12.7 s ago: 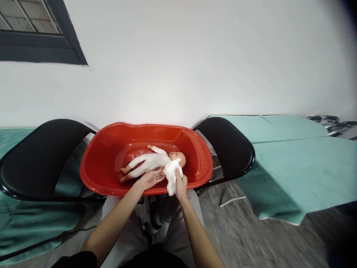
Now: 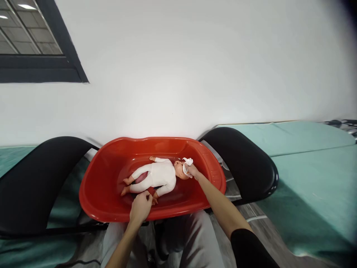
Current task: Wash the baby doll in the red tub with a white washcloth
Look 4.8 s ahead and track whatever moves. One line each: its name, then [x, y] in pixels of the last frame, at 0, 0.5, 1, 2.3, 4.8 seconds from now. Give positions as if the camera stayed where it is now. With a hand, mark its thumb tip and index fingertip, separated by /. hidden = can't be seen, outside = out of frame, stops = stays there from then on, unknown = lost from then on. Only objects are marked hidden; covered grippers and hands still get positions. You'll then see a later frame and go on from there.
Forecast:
white washcloth with colorful print: [184, 173] [184, 163] [177, 160] [134, 171] [157, 159]

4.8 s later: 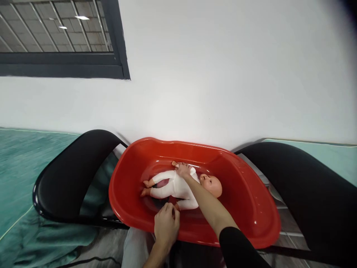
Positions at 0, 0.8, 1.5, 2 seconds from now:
white washcloth with colorful print: [181, 167] [224, 215] outside outside
left hand: [173, 209]/[176, 215] [173, 209]/[174, 213] outside outside
right hand: [177, 167]/[178, 165] [228, 204]/[211, 190] outside outside

